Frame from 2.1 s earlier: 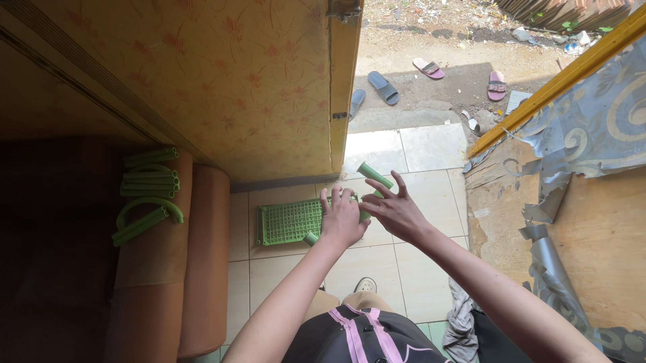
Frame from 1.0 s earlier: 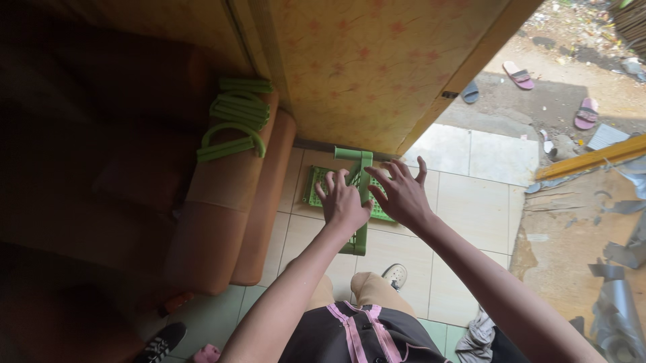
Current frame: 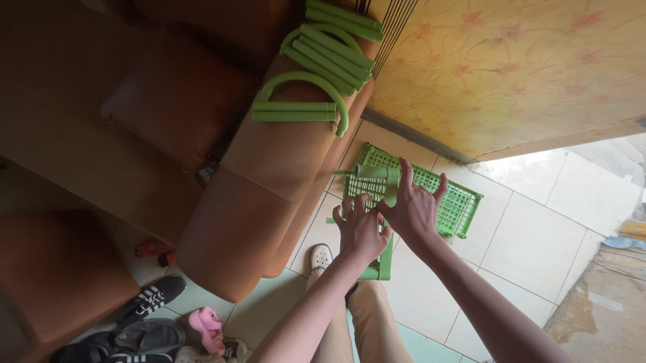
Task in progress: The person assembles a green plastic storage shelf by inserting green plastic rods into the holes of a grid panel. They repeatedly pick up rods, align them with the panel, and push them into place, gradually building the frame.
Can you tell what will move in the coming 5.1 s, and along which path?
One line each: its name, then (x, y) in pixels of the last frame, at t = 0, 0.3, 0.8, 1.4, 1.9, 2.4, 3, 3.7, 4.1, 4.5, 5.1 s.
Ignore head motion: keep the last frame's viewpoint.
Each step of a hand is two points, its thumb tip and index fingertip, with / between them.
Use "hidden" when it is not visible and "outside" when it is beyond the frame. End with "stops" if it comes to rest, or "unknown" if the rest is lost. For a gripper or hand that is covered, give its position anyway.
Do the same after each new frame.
green plastic grid shelf panel with short legs: (376, 217) (368, 211) (358, 215) (356, 209) (358, 212) (356, 213) (354, 211) (369, 213) (399, 229) (440, 265) (460, 287)
straight green plastic rod: (294, 117) (294, 117) (294, 117) (294, 117) (294, 117) (294, 134) (298, 149) (418, 156) (520, 207) (535, 272) (542, 313)
left hand: (385, 229)/(378, 223) (378, 229)/(371, 221) (370, 229)/(363, 212) (378, 232)/(353, 192) (376, 238)/(348, 187) (373, 239)/(347, 187) (372, 236)/(345, 188) (377, 230)/(365, 228) (416, 246)/(401, 245) (446, 285)/(431, 275) (461, 311)/(454, 289)
right hand: (378, 205)/(408, 157) (370, 202)/(396, 162) (363, 208)/(382, 174) (361, 189)/(374, 163) (342, 147)/(342, 126) (340, 139)/(336, 128) (341, 150)/(338, 139) (434, 171)/(448, 157) (502, 202)/(509, 191) (488, 256)/(494, 239) (499, 293)/(509, 279)

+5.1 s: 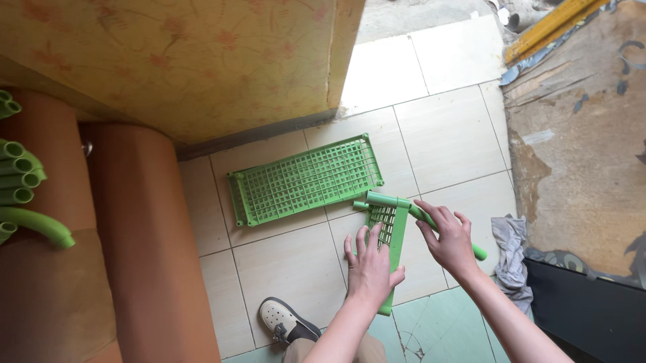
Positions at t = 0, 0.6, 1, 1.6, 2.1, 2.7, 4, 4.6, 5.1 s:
green plastic grid shelf panel with short legs: (386, 247) (397, 261) (394, 262) (390, 260) (387, 260) (383, 261) (391, 262) (394, 258) (386, 259)
straight green plastic rod: (447, 232) (460, 225) (470, 219) (459, 216) (460, 212) (452, 216) (456, 215) (462, 216) (457, 220)
left hand: (403, 272)/(382, 253) (414, 290)/(405, 216) (410, 291)/(402, 215) (407, 291)/(397, 214) (405, 290)/(393, 214) (401, 287)/(390, 213) (411, 288)/(399, 215) (412, 284)/(408, 214) (401, 285)/(397, 215)

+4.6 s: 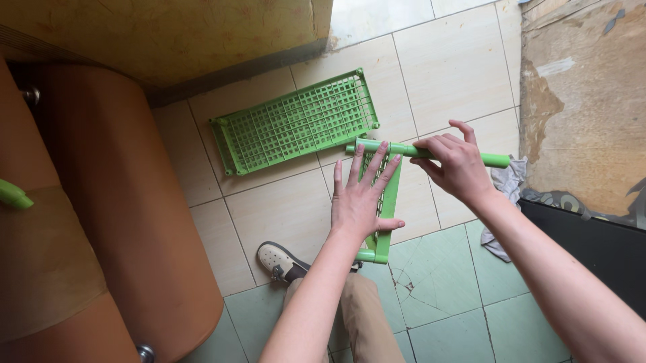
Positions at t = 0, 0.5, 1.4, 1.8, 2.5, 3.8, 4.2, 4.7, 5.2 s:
green plastic grid shelf panel with short legs: (382, 204) (372, 205) (372, 210) (374, 207) (385, 208) (379, 202) (370, 202) stops
straight green plastic rod: (456, 155) (448, 159) (437, 162) (450, 165) (463, 165) (445, 150) (439, 151) stops
left hand: (400, 230)/(398, 156) (388, 231)/(386, 157) (389, 239)/(388, 165) (388, 233)/(393, 163) (399, 236)/(409, 166) (393, 227)/(391, 158) (384, 225)/(380, 156) (383, 227)/(378, 155) (388, 229)/(380, 158)
right hand: (413, 160)/(419, 148) (404, 168)/(408, 145) (408, 169)/(409, 160) (414, 166)/(421, 152) (425, 171)/(429, 156) (406, 153)/(403, 145) (419, 153)/(406, 142) (404, 160)/(397, 144) (403, 160)/(403, 139)

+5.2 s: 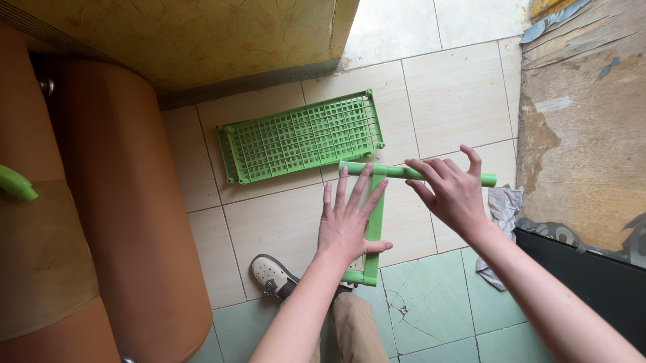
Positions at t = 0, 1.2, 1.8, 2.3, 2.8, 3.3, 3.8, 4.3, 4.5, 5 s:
green plastic grid shelf panel with short legs: (372, 225) (392, 223) (407, 218) (410, 221) (417, 220) (413, 223) (412, 218) (409, 219) (413, 215) (399, 213)
straight green plastic rod: (442, 175) (468, 182) (483, 181) (486, 179) (494, 177) (488, 181) (489, 175) (483, 175) (487, 173) (477, 181)
left hand: (389, 250)/(385, 178) (405, 247)/(409, 172) (420, 246)/(429, 170) (423, 250)/(433, 174) (429, 247)/(435, 167) (425, 253)/(431, 172) (422, 246)/(429, 167) (422, 249)/(425, 168) (423, 243)/(430, 164) (410, 235)/(392, 204)
right hand: (408, 182)/(409, 161) (429, 187)/(437, 160) (452, 180)/(444, 165) (452, 174)/(444, 167) (460, 178)/(464, 166) (456, 187)/(451, 167) (450, 176)/(449, 159) (443, 174)/(441, 162) (447, 174)/(448, 154) (418, 198)/(408, 180)

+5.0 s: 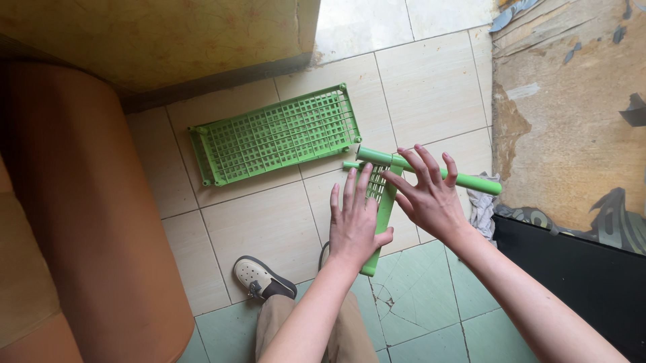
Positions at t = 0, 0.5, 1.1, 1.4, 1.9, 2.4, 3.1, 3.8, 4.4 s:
green plastic grid shelf panel with short legs: (378, 210) (286, 208) (145, 248) (95, 256) (54, 260) (91, 256) (257, 208) (367, 192) (379, 163)
straight green plastic rod: (451, 175) (373, 216) hidden hidden hidden hidden (289, 143) (447, 152) (469, 131)
straight green plastic rod: hidden outside outside outside outside outside (228, 126) (475, 188) (459, 199)
left hand: (389, 231)/(370, 200) (304, 221)/(293, 210) (166, 256)/(148, 254) (110, 260)/(92, 261) (78, 270)/(64, 270) (111, 264)/(104, 269) (277, 219)/(260, 224) (388, 208)/(375, 205) (388, 181)/(380, 178)
right hand: (396, 194)/(385, 176) (340, 190)/(309, 179) (100, 215)/(68, 204) (16, 208)/outside outside outside (240, 124)/(235, 98) (418, 189)/(412, 162) (413, 192)/(413, 174)

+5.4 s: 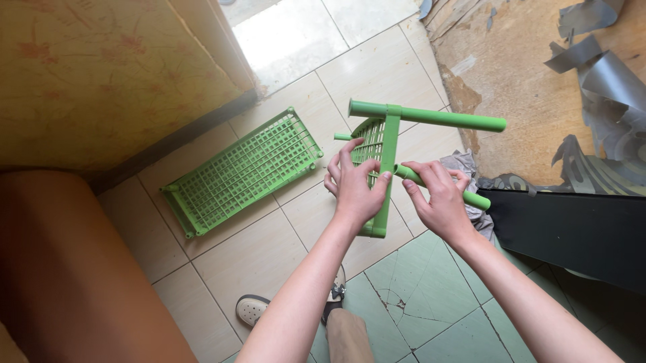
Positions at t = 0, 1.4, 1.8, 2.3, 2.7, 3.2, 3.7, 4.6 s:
green plastic grid shelf panel with short legs: (373, 163) (366, 123) (358, 124) (353, 123) (354, 124) (358, 124) (353, 123) (352, 123)
straight green plastic rod: (453, 119) (432, 75) (421, 74) (414, 71) (416, 76) (421, 79) (412, 70) (413, 72)
straight green plastic rod: (442, 187) (432, 183) (421, 184) (414, 175) (415, 180) (418, 188) (415, 178) (410, 182)
left hand: (389, 178)/(383, 177) (360, 184)/(355, 174) (352, 186)/(348, 170) (354, 182)/(364, 165) (354, 182)/(363, 165) (355, 183)/(365, 165) (355, 187)/(364, 165) (350, 184)/(360, 164)
right hand: (405, 183)/(404, 167) (399, 182)/(401, 160) (383, 188)/(382, 175) (376, 185)/(375, 171) stops

